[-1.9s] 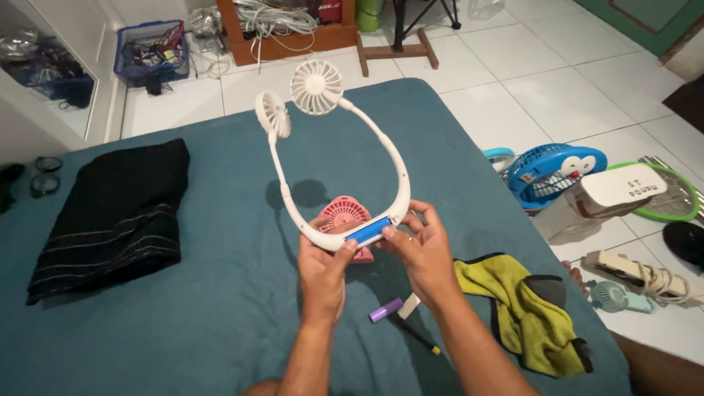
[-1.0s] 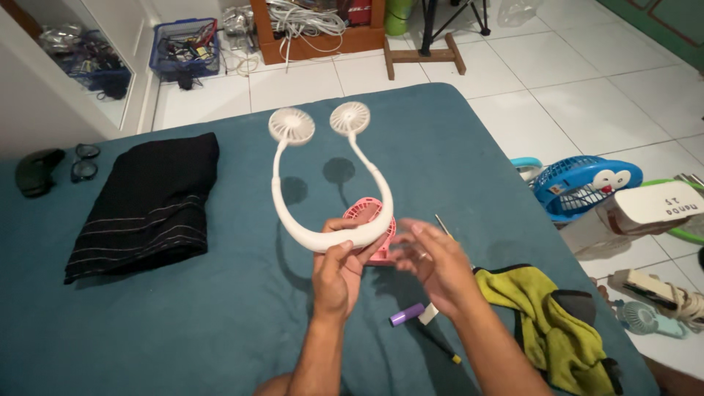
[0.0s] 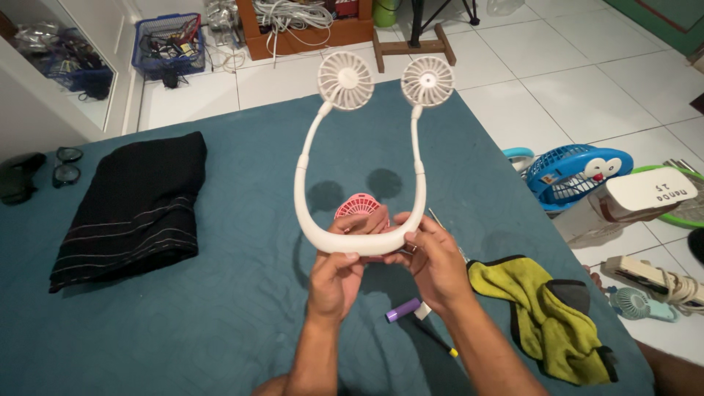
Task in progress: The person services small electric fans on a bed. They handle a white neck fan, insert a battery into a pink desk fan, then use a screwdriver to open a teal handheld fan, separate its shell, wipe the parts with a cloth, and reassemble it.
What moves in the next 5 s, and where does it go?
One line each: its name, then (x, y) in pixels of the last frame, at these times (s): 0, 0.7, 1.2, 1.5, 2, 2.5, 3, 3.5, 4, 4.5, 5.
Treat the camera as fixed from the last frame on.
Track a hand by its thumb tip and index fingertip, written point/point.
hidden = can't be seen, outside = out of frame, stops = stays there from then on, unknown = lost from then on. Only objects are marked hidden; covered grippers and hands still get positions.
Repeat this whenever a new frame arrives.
white neck fan: (356, 244) (338, 229) (346, 243) (355, 241) (365, 242) (358, 242) (367, 245) (353, 245) (348, 251) (318, 233) (316, 235)
blue battery: hidden (367, 229) (377, 237) (381, 237) (386, 243) (385, 241) (391, 241) (382, 238) (379, 238) (352, 228) (354, 231)
small black screwdriver with yellow cap: (436, 338) (436, 338) (436, 338) (436, 338) (436, 338) (436, 338) (436, 338) (436, 338) (434, 334) (432, 330) (422, 246)
left hand: (351, 257)/(362, 216) (364, 238)/(346, 204) (372, 247)/(355, 229) (381, 242)/(366, 229) (387, 251)/(382, 234) (381, 250)/(372, 230) (390, 255)/(383, 237) (384, 252)/(364, 230) (375, 246)/(358, 234) (340, 231)/(326, 219) (340, 239)/(327, 222)
right hand: (410, 232)/(396, 218) (402, 224)/(401, 210) (405, 232)/(397, 232) (378, 247)/(388, 231) (376, 245)/(377, 235) (379, 259)/(379, 235) (379, 249)/(378, 236) (405, 254)/(401, 237) (397, 245)/(394, 230) (427, 345)/(434, 328) (412, 250)/(403, 235)

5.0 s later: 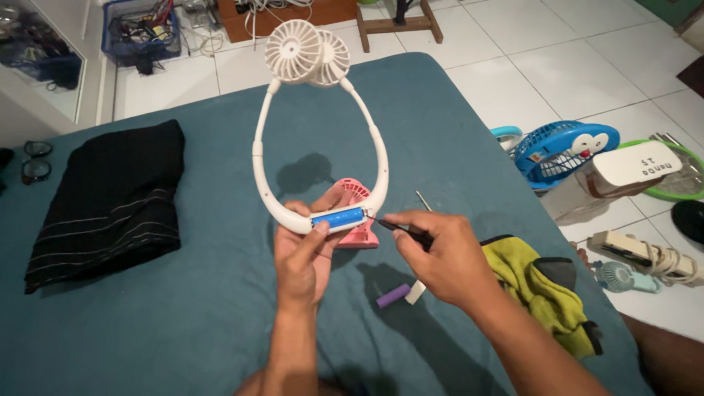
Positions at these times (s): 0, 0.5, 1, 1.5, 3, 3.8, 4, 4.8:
white neck fan: (299, 223) (309, 226) (295, 224) (312, 225) (340, 228) (346, 243) (337, 240) (327, 236)
blue battery: (338, 218) (344, 220) (335, 224) (349, 221) (378, 231) (373, 246) (399, 233) (368, 238)
small black screwdriver with yellow cap: (407, 230) (401, 230) (389, 227) (433, 208) (402, 222) (397, 243) (417, 230) hidden
left hand: (324, 226)/(309, 210) (333, 226)/(316, 211) (316, 226)/(307, 211) (335, 228)/(325, 214) (359, 232)/(352, 219) (380, 255)/(359, 234) (363, 251)/(347, 228) (345, 249)/(338, 232)
right hand: (397, 235)/(388, 219) (396, 235)/(387, 222) (399, 232)/(387, 225) (433, 222)/(414, 204) (394, 236)/(385, 215) (380, 259)/(376, 239) (393, 252)/(387, 229) (431, 226)/(420, 229)

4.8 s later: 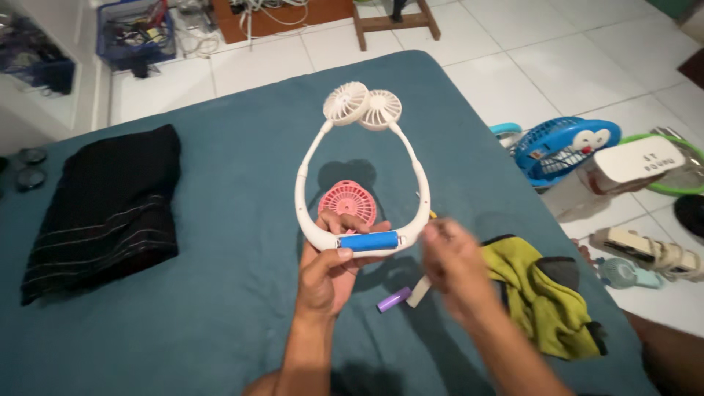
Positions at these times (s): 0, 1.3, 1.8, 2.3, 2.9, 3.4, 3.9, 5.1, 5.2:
white neck fan: (327, 241) (340, 255) (338, 258) (314, 259) (319, 261) (323, 255) (327, 256) (312, 260) (308, 261)
blue battery: (368, 242) (377, 240) (375, 242) (354, 244) (359, 250) (359, 247) (374, 249) (351, 256) (348, 255)
small black screwdriver with yellow cap: hidden (439, 235) (437, 238) (414, 249) (407, 236) (399, 245) (420, 247) (399, 254) (397, 254)
left hand: (345, 254)/(338, 236) (377, 259)/(349, 251) (380, 262)/(366, 212) (347, 263)/(329, 227) (354, 272)/(346, 243) (361, 265)/(355, 218) (364, 272)/(365, 219) (345, 277)/(337, 241) (343, 270)/(333, 233)
right hand: (432, 228)/(421, 230) (404, 233)/(405, 232) (402, 233)/(402, 224) (375, 247)/(377, 233) (392, 243)/(381, 228) (380, 264)/(372, 235) (398, 258)/(391, 235) (383, 256)/(373, 232) (380, 255)/(371, 231)

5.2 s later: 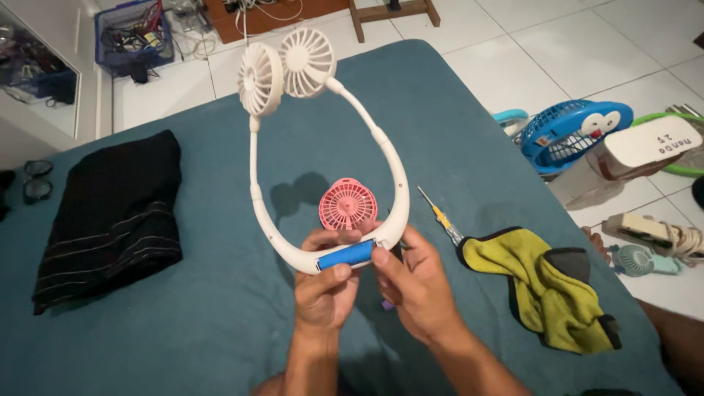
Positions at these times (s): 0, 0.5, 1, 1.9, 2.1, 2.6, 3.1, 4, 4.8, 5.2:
white neck fan: (307, 263) (330, 261) (329, 260) (334, 254) (330, 255) (299, 243) (238, 246) (244, 269) stops
blue battery: (347, 256) (370, 251) (471, 232) (416, 243) (382, 250) (412, 246) (449, 382) (449, 382) hidden hidden
purple battery: (388, 305) (388, 305) (388, 305) (388, 305) (388, 305) (388, 305) (396, 300) (421, 270) (434, 207) (398, 237)
pink desk fan: (348, 207) (348, 207) (348, 207) (348, 207) (348, 207) (348, 207) (348, 207) (355, 209) (357, 176) (362, 183)
small black screwdriver with yellow cap: (397, 253) (414, 252) (472, 211) (429, 234) (395, 237) (438, 234) (428, 344) stops
left hand: (343, 270)/(332, 234) (377, 269)/(374, 216) (370, 278)/(367, 219) (376, 267)/(370, 219) (374, 268)/(367, 220) (340, 248)/(325, 209) (275, 230)/(244, 216) (348, 229)/(341, 223) (376, 235)/(357, 198) (388, 240)/(360, 200)
right hand: (379, 254)/(371, 230) (394, 266)/(385, 234) (451, 247)/(456, 231) (410, 260)/(400, 240) (385, 263)/(385, 243) (424, 257)/(423, 243) (404, 306)/(396, 290) (427, 283)/(418, 261) (457, 205)/(453, 183) (419, 228)/(418, 210)

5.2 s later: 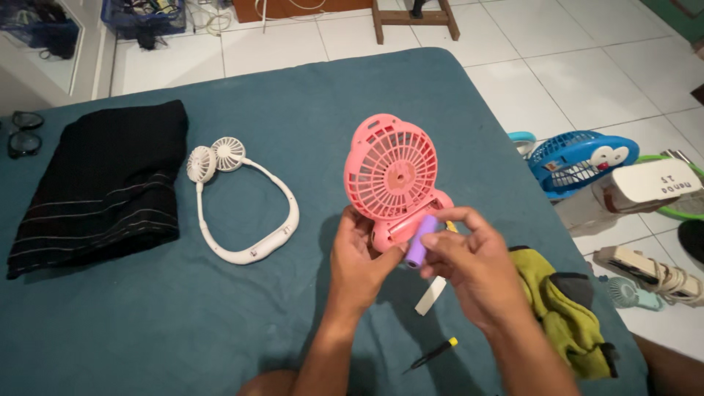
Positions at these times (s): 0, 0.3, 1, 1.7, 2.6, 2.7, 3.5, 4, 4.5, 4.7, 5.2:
purple battery: (421, 242) (413, 234) (407, 234) (401, 234) (399, 239) (398, 239) (402, 229) hidden hidden hidden hidden
pink desk fan: (394, 181) (409, 192) (401, 195) (405, 187) (403, 192) (404, 194) (403, 186) (416, 192) (420, 194) (424, 195) (442, 204)
left hand: (404, 243)/(379, 200) (406, 241)/(383, 196) (406, 242)/(400, 213) (402, 235)/(393, 212) (396, 234)/(391, 211) (402, 236)/(393, 211) (397, 229)/(374, 197) (404, 234)/(397, 206) (402, 239)/(401, 213) (403, 242)/(397, 215) (418, 254)/(408, 214)
right hand: (438, 236)/(436, 218) (423, 223)/(439, 212) (435, 215)/(430, 193) (430, 231)/(427, 211) (424, 244)/(420, 221) (424, 245)/(421, 222) (424, 242)/(427, 226) (443, 242)/(433, 218) (433, 238)/(430, 218) (434, 241)/(430, 221) (447, 254)/(440, 220)

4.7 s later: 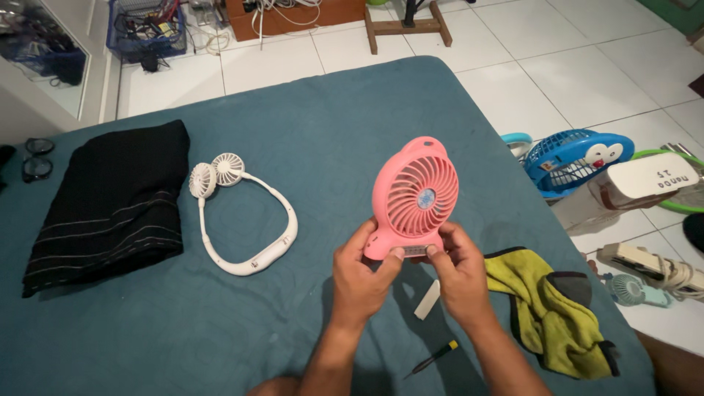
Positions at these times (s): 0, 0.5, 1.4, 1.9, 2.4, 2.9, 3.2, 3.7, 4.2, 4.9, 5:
pink desk fan: (415, 201) (432, 209) (409, 200) (391, 207) (319, 212) stops
small black screwdriver with yellow cap: (435, 356) (435, 356) (435, 356) (435, 356) (435, 356) (430, 292) (397, 291) (398, 274) (374, 269) hidden hidden
white battery cover: (428, 300) (428, 300) (428, 300) (428, 300) (428, 300) (352, 257) (337, 265) stops
teal handheld fan: (636, 291) (636, 291) (636, 291) (636, 291) (636, 291) (636, 291) (636, 291) (640, 295) (612, 299) (428, 245) (417, 241)
left hand: (398, 248)/(391, 222) (411, 258)/(400, 220) (392, 245)/(393, 219) (378, 230)/(376, 224) (353, 232)/(325, 218) (358, 253)/(338, 231) (399, 288)/(381, 262) (383, 262)/(385, 242) (367, 260)/(357, 239) (397, 227)/(446, 225) (385, 223)/(441, 227)
right hand: (429, 245)/(425, 225) (442, 258)/(434, 224) (428, 251)/(422, 228) (415, 227)/(409, 217) (450, 359)/(445, 330) (419, 300)/(420, 283) (454, 366)/(455, 342) (649, 304)/(654, 303) (606, 312)/(628, 298) (475, 279)/(457, 247) (463, 283)/(449, 250)

